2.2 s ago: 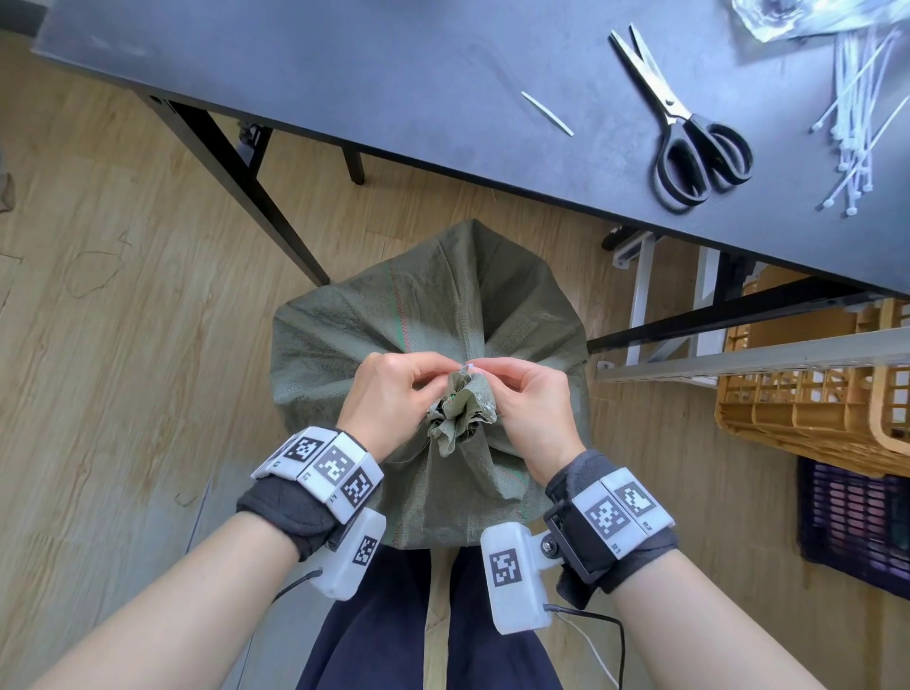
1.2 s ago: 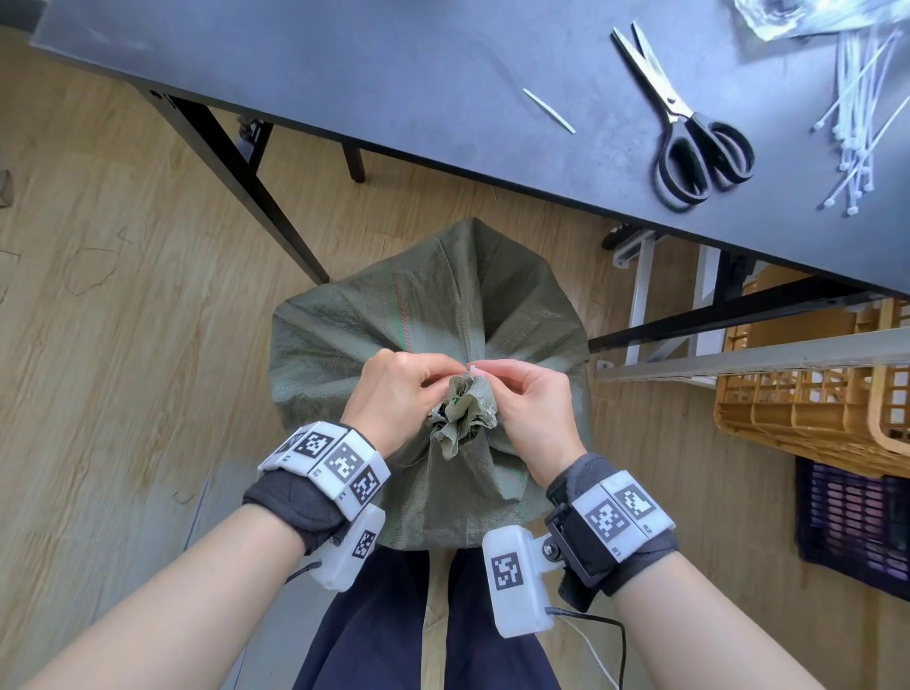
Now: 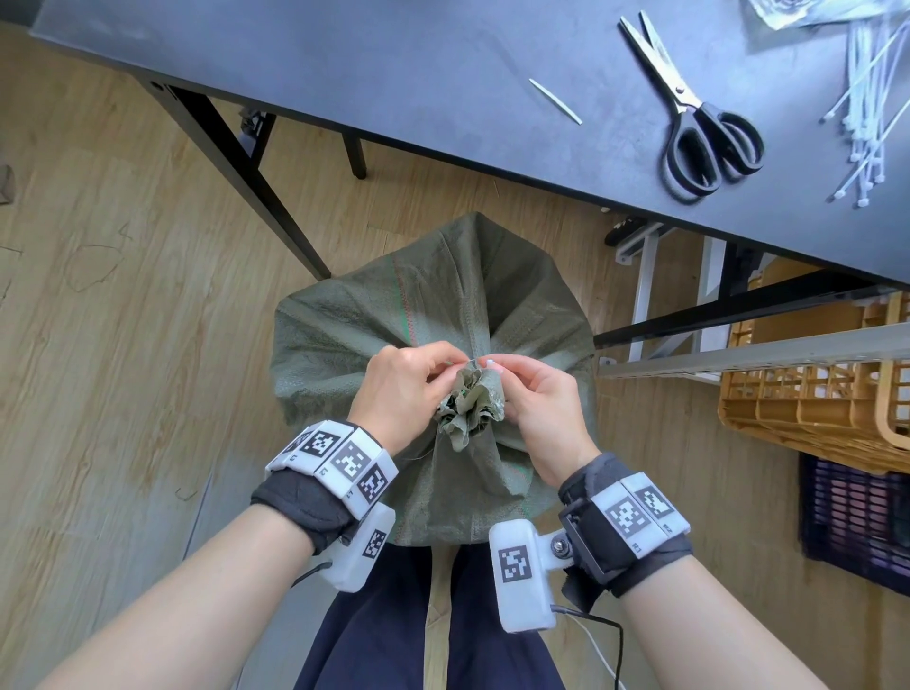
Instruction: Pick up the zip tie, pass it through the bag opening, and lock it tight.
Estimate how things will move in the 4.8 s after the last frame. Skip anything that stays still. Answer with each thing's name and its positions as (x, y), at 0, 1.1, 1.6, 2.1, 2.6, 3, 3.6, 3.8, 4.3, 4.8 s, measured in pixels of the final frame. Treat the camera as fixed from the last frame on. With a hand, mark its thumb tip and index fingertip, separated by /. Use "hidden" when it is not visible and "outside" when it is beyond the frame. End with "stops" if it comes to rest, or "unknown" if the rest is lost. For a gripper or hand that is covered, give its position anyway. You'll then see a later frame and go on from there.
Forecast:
white zip tie: (476, 363) (476, 361) (475, 362) (473, 368) (468, 367) (468, 368) (466, 367) (465, 361) (458, 362) (448, 367)
left hand: (463, 366)/(466, 363) (477, 364)/(473, 365) (474, 362)/(471, 366) (472, 365)/(470, 368) (463, 369)/(470, 366) (461, 366)/(463, 370) (462, 366)/(461, 373) (462, 358)/(460, 364) (440, 361)/(440, 367) (441, 365)/(441, 371)
right hand: (489, 366)/(478, 365) (485, 366)/(475, 360) (481, 367)/(475, 362) (475, 373)/(476, 359) (471, 367)/(472, 373) (478, 362)/(476, 370) (465, 365)/(463, 363) (471, 357)/(468, 361) (491, 357)/(485, 363) (466, 368)/(457, 374)

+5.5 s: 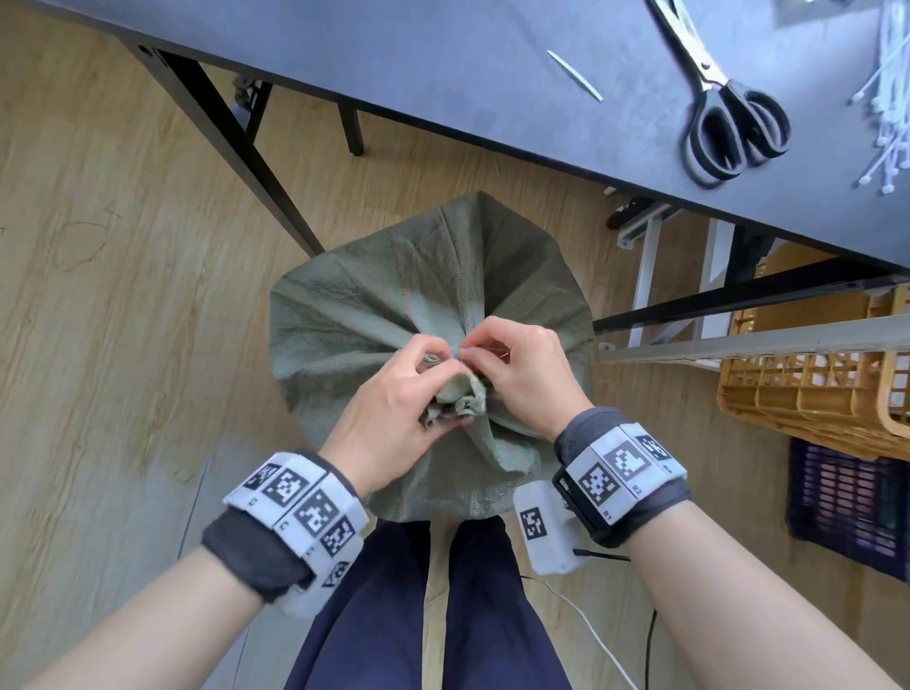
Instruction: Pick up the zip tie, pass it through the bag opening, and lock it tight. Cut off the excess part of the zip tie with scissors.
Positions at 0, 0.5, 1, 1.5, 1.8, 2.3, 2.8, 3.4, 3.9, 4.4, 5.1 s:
white zip tie: (458, 353) (442, 366) (442, 376) (442, 374) (444, 374) (443, 379) (443, 363) (467, 350) (471, 353) (480, 347) (466, 332)
left hand: (468, 418)/(473, 376) (417, 380)/(423, 365) (421, 383)/(412, 372) (429, 385)/(419, 380) (433, 394)/(422, 393) (435, 395)/(429, 389) (449, 425)/(433, 402) (464, 349)/(460, 349) (458, 353)/(454, 353) (472, 351)/(465, 359) (454, 314)/(458, 318)
right hand: (466, 350)/(464, 355) (462, 347)/(457, 354) (435, 383)/(407, 359) (442, 379)/(409, 354) (438, 386)/(408, 371) (429, 388)/(405, 369) (455, 366)/(433, 352) (483, 340)/(481, 341) (499, 332)/(497, 338) (503, 310)/(502, 313) (720, 121)/(763, 110)

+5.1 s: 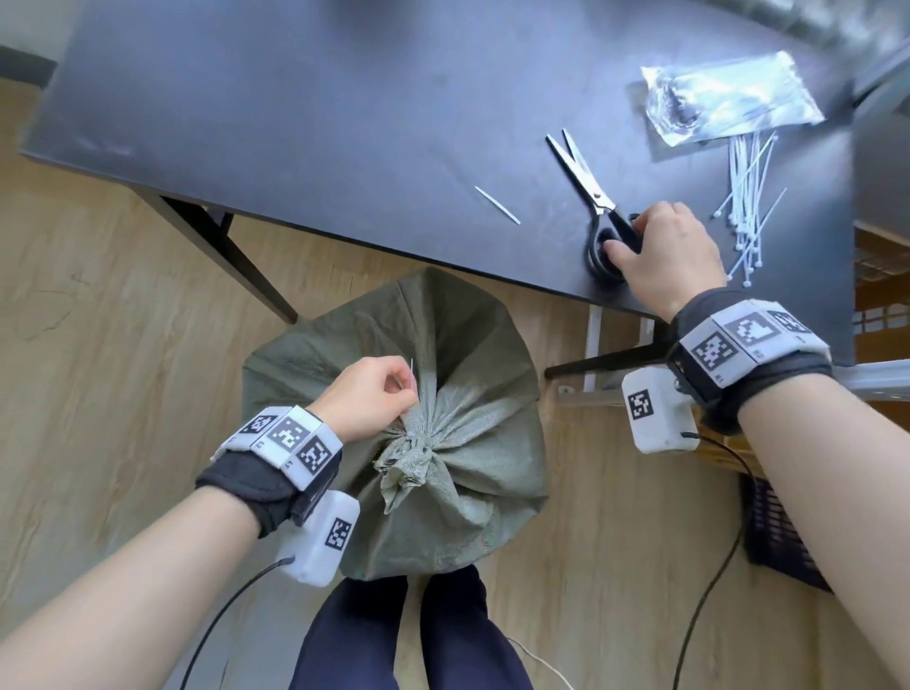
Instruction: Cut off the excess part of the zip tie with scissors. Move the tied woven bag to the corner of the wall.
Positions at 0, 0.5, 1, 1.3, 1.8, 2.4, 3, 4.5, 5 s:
white zip tie: (418, 413) (407, 424) (414, 431) (412, 432) (414, 426) (405, 439) stops
black-handled scissors: (606, 212) (593, 294) (500, 424) (477, 472) (443, 450) (453, 441) (588, 305) (618, 255) (618, 255)
white zip tie tail piece: hidden hidden hidden hidden hidden (425, 365) (467, 177) (494, 207) (494, 207)
left hand: (409, 395)/(411, 400) (407, 385)/(399, 385) (411, 381)/(405, 385) (412, 371)/(407, 377) (429, 380)/(424, 388) (427, 344)/(424, 349) (465, 159)/(467, 172) (386, 436)/(403, 430) (389, 470)/(401, 433)
right hand: (612, 237)/(645, 226) (570, 322)/(591, 321) (481, 457)/(504, 456) (465, 497)/(502, 502) (430, 464)/(469, 481) (443, 468)/(480, 472) (593, 338)/(613, 322) (400, 483)/(401, 432) (444, 454)/(418, 426)

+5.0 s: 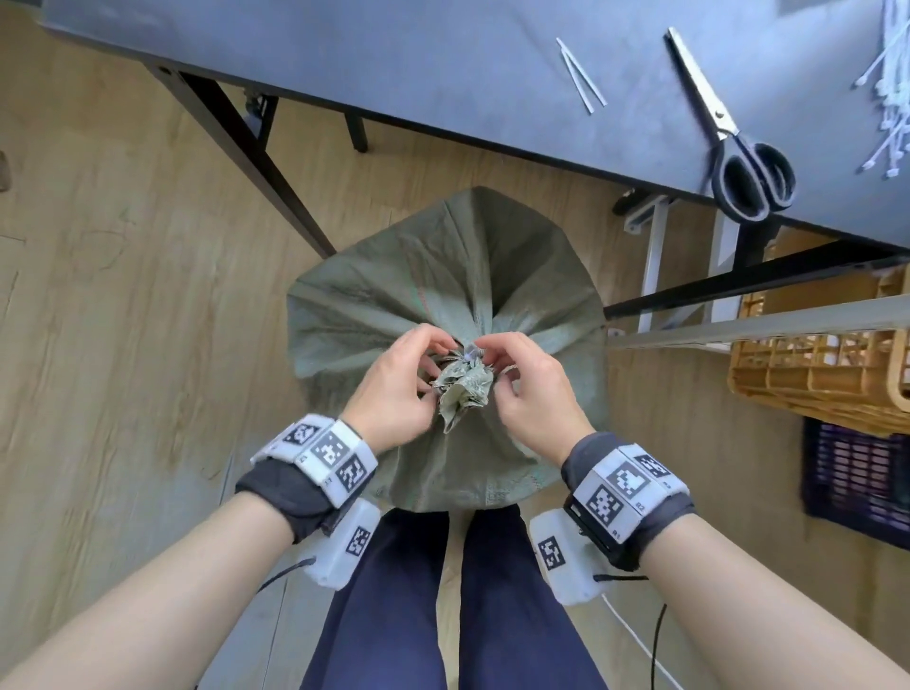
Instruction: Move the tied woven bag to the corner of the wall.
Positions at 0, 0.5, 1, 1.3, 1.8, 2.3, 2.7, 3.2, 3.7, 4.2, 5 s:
green woven bag: (452, 349) (448, 347) (441, 347) (440, 343) (439, 348) (451, 351) (454, 358) (473, 390) (432, 446) (217, 568) outside
left hand: (447, 392)/(460, 354) (465, 387)/(469, 381) (444, 393)/(457, 379) (446, 382)/(451, 378) (466, 379)/(463, 353) (446, 396)/(468, 358) (463, 383)/(474, 374) (463, 398)/(468, 404) (399, 464)/(420, 450) outside/(21, 464) unknown
right hand: (505, 378)/(477, 348) (476, 350)/(473, 358) (474, 345)/(470, 353) (493, 345)/(471, 342) (494, 350)/(470, 329) (457, 407)/(483, 319) (486, 378)/(486, 372) (506, 395)/(497, 388) (470, 433)/(466, 434) (158, 419)/(167, 432) unknown

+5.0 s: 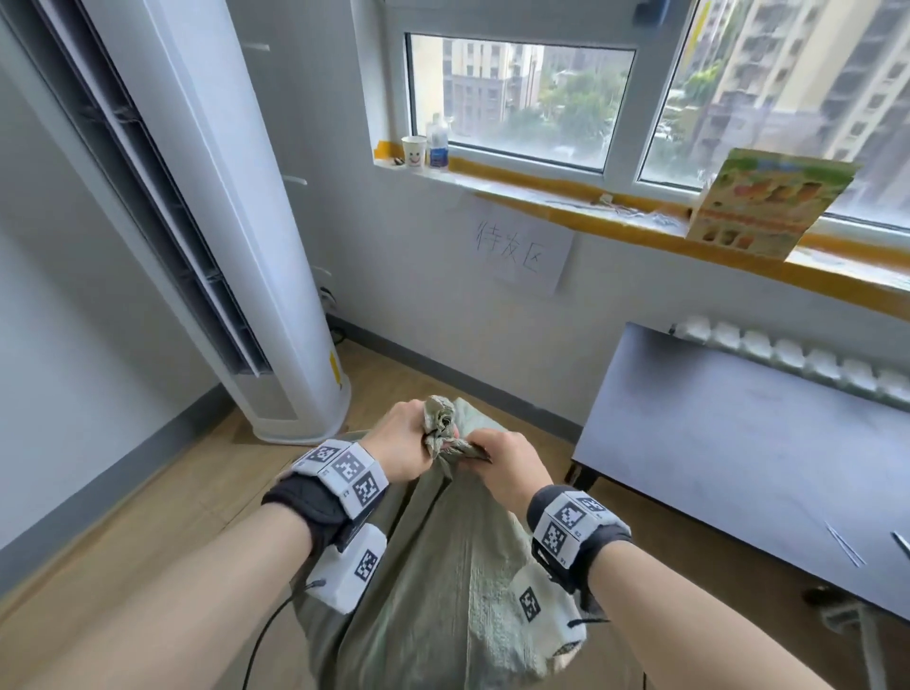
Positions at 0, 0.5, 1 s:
green woven bag: (441, 555) (431, 409) (441, 343)
left hand: (433, 438)/(438, 443) (421, 331)/(426, 336) (440, 302)/(442, 307)
right hand: (467, 455)/(467, 462) (438, 349)/(442, 352) (461, 318)/(456, 317)

